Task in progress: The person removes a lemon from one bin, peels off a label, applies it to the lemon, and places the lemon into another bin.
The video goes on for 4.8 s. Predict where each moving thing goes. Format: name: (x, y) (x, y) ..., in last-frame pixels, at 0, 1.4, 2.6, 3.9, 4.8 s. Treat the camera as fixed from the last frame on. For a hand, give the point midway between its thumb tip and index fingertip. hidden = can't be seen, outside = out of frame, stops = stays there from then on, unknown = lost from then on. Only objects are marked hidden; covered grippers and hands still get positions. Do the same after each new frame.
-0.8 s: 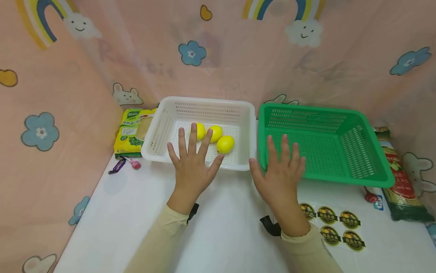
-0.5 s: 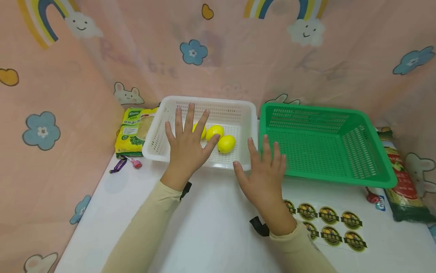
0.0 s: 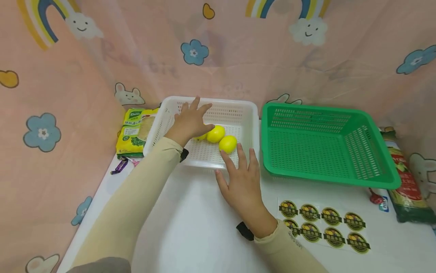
yellow lemon: (202, 135) (202, 122) (220, 203) (229, 204) (245, 207)
sheet of round labels: (322, 224) (322, 224) (322, 224) (322, 224) (293, 222)
round black-and-gold label: (288, 209) (288, 209) (288, 209) (288, 209) (275, 199)
round black-and-gold label: (291, 227) (291, 227) (291, 227) (291, 227) (265, 214)
round black-and-gold label: (309, 212) (309, 212) (309, 212) (309, 212) (299, 207)
left hand: (218, 117) (216, 123) (232, 199) (241, 200) (265, 198)
right hand: (226, 162) (234, 166) (237, 166) (300, 205) (285, 199)

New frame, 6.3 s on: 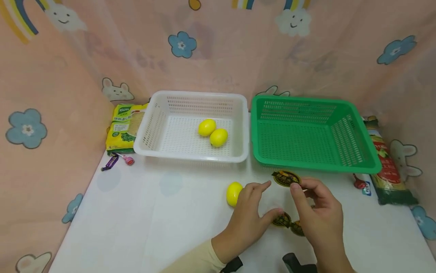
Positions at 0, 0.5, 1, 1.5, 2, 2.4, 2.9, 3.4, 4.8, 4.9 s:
yellow lemon: (234, 194) (234, 193) (235, 192) (227, 183) (231, 187) (232, 186) (230, 181) (235, 176) (273, 131) (277, 133)
sheet of round labels: (287, 221) (250, 241) stops
round black-and-gold label: (285, 178) (276, 180) (258, 185) (242, 188) (235, 190) (236, 188) (230, 183) (238, 178) hidden hidden
left hand: (282, 196) (246, 186) (244, 191) (232, 171) (234, 166) (237, 175) (232, 168) (235, 171) (285, 124) (288, 128)
right hand: (298, 183) (287, 184) (269, 186) (255, 189) (248, 190) (248, 188) (250, 179) (233, 177) (285, 167) (285, 168)

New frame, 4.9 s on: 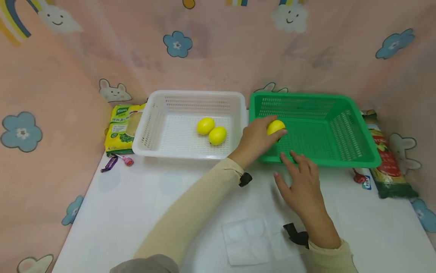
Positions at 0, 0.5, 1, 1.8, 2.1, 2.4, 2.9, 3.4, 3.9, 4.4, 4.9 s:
yellow lemon: (276, 130) (271, 151) stops
yellow lemon: (205, 126) (205, 126) (205, 126) (209, 126) (210, 124) (211, 123) (210, 117) (198, 180) (197, 185) (198, 187) (205, 181)
left hand: (287, 125) (277, 120) (210, 149) (215, 128) (218, 126) (219, 124) (221, 119) (211, 177) (209, 182) (211, 187) (242, 259)
right hand: (285, 165) (285, 165) (279, 162) (228, 160) (229, 160) (229, 161) (228, 160) (228, 159) (228, 160) (228, 160) (233, 163)

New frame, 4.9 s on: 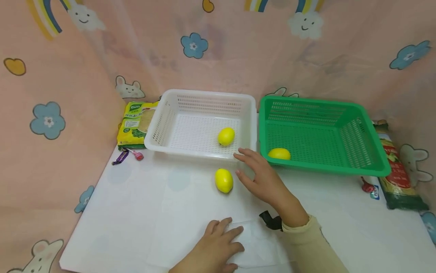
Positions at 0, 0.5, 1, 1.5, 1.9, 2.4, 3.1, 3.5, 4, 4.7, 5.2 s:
yellow lemon: (223, 180) (223, 180) (223, 180) (223, 180) (223, 180) (223, 180) (223, 180) (223, 180) (218, 178) (234, 178) (239, 182)
sheet of round labels: (256, 244) (260, 236) (254, 224) (260, 216) (249, 207) (252, 213) (266, 204) (268, 205) (273, 204) stops
round black-and-gold label: hidden hidden (222, 215) (238, 207) (251, 178) (263, 187) (257, 178) (268, 174) (270, 179) (240, 184) (240, 185)
round black-and-gold label: hidden hidden (255, 210) (264, 207) (261, 206) (264, 216) (276, 198) (273, 191) hidden hidden hidden
left hand: (247, 259) (246, 228) (239, 181) (245, 172) (252, 186) (262, 192) (264, 194) (263, 189) (225, 177) (234, 169) (241, 175)
right hand: (242, 164) (244, 169) (263, 177) (260, 183) (271, 178) (275, 179) (266, 189) (275, 184) (281, 183) (256, 187) (255, 186)

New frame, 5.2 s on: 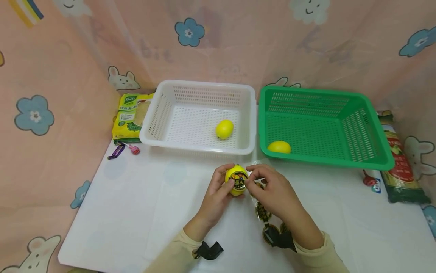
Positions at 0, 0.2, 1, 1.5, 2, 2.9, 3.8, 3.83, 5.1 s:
yellow lemon: (236, 180) (234, 177) (242, 174) (248, 174) (246, 162) (287, 132) (283, 130) stops
yellow lemon: (225, 129) (225, 129) (225, 129) (225, 129) (225, 129) (225, 129) (225, 129) (225, 129) (231, 106)
round black-and-gold label: (238, 180) (236, 176) (243, 176) (248, 176) (248, 162) hidden (285, 134) stops
left hand: (240, 171) (238, 168) (242, 167) (247, 166) (248, 150) (306, 125) (245, 119) (245, 121) (243, 110)
right hand: (254, 182) (253, 171) (245, 168) (253, 166) (311, 148) (317, 157) (269, 149) (263, 150) (241, 155)

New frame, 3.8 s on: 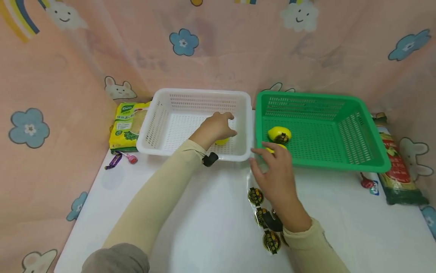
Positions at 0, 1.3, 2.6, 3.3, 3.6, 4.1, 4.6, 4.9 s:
yellow lemon: (221, 139) (226, 113) (223, 193) (223, 186) (211, 173) (211, 173) (214, 169) (218, 174)
round black-and-gold label: (271, 193) hidden (264, 191) (263, 190) (264, 192) (274, 190) (245, 184) (241, 179)
left hand: (241, 126) (239, 116) (233, 182) (234, 177) (257, 186) (243, 178) (221, 169) (225, 172)
right hand: (260, 155) (239, 160) (270, 190) (273, 192) (275, 192) (284, 188) (257, 180) (251, 173)

